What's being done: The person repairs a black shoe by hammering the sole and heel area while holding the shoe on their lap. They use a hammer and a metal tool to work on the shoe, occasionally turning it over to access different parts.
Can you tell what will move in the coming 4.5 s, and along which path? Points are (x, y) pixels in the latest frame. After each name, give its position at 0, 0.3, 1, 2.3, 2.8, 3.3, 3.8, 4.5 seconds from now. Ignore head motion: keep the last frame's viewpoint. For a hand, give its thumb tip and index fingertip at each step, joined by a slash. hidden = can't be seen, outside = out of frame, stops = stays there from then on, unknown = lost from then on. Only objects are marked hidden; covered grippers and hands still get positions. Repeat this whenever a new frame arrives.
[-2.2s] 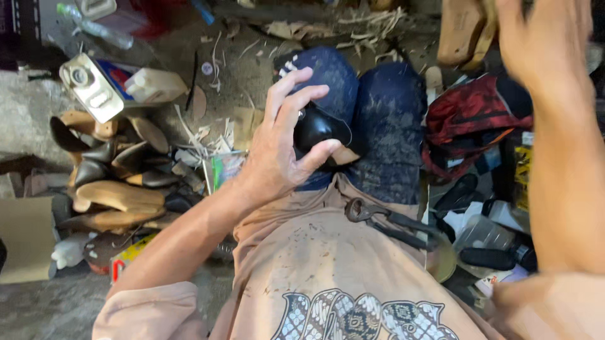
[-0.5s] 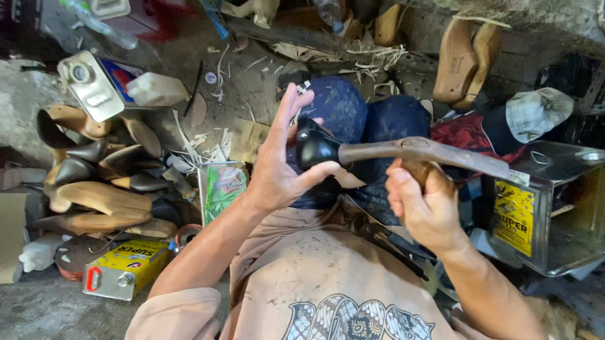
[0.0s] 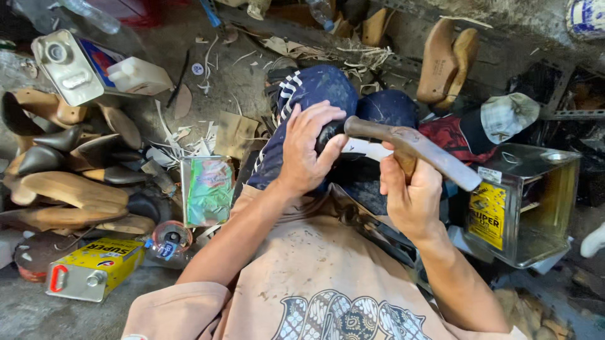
black shoe on a wooden last: (352, 144) (367, 143) (355, 139) (337, 145) (345, 149) (337, 150) (327, 159) (313, 160)
cobbler's hammer with wooden handle: (408, 151) (479, 182) (368, 168) (449, 151) (463, 190) (467, 161) (431, 156) (408, 172)
left hand: (349, 142)/(342, 116) (358, 150)/(336, 122) (353, 144)/(330, 118) (358, 173)/(350, 126) (368, 166)/(362, 125) (359, 166)/(355, 127) (345, 175)/(341, 136) (333, 176)/(328, 127)
right hand: (392, 158)/(386, 149) (427, 179)/(411, 176) (403, 167)/(409, 154) (420, 154)/(420, 152) (422, 194)/(422, 175) (422, 172)/(421, 156) (385, 163)/(400, 185) (402, 173)/(385, 201)

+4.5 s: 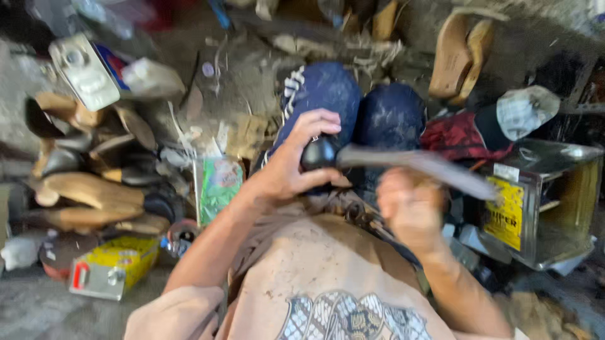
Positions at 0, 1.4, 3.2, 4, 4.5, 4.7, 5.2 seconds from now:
black shoe on a wooden last: (320, 155) (344, 147) (349, 153) (330, 165) (336, 144) stops
cobbler's hammer with wooden handle: (418, 168) (576, 295) hidden (589, 14) stops
left hand: (341, 172)/(336, 122) (386, 158)/(380, 137) (258, 170)/(240, 146) (329, 151)/(325, 137) (325, 121)/(355, 125) stops
right hand: (411, 169)/(393, 197) (435, 191)/(432, 192) (439, 88)/(461, 29) (370, 209)/(373, 171) (386, 162)/(400, 142) stops

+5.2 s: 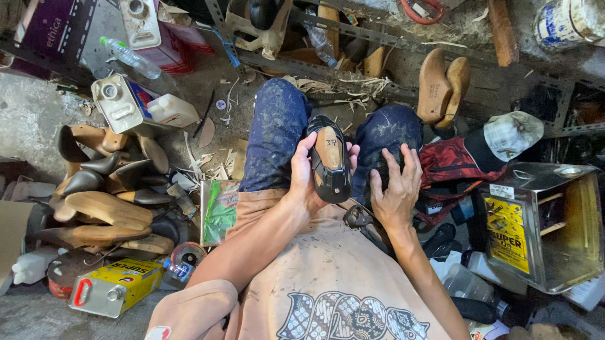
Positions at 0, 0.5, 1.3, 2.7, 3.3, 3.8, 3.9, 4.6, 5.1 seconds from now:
black shoe on a wooden last: (329, 159) (326, 160) (347, 145) (351, 137) (342, 137) (348, 137) (347, 137) (352, 136) (345, 137)
left hand: (318, 135)/(344, 142) (316, 133)/(341, 143) (361, 165)/(363, 134) (355, 130)/(355, 124) (355, 128)/(354, 124) (363, 130)/(361, 125) (361, 131)/(360, 127) (363, 132)/(363, 124) (359, 124)/(355, 126)
right hand: (375, 169)/(384, 150) (374, 169)/(383, 150) (399, 135)/(391, 120) (409, 112)/(387, 112) (406, 118)/(385, 115) (406, 120)/(384, 118) (406, 120)/(384, 117) (406, 120)/(384, 115) (406, 123)/(383, 120)

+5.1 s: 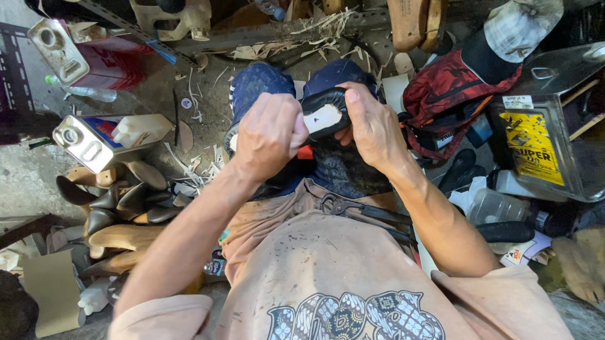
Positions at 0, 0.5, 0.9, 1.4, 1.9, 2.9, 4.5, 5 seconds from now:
black shoe on a wooden last: (295, 125) (298, 125) (293, 132) (291, 128) (291, 130) (297, 120) (322, 169) (311, 160)
left hand: (299, 112)/(297, 113) (310, 114)/(311, 110) (310, 113)/(310, 102) (328, 108)/(327, 102) (319, 105)/(324, 92) (301, 107)/(308, 63) (318, 156)/(289, 126) (306, 168)/(288, 149)
right hand: (351, 93)/(330, 91) (353, 95)/(330, 93) (355, 102)/(333, 94) (358, 103)/(333, 95) (355, 104)/(332, 96) (352, 81)/(340, 109) outside outside

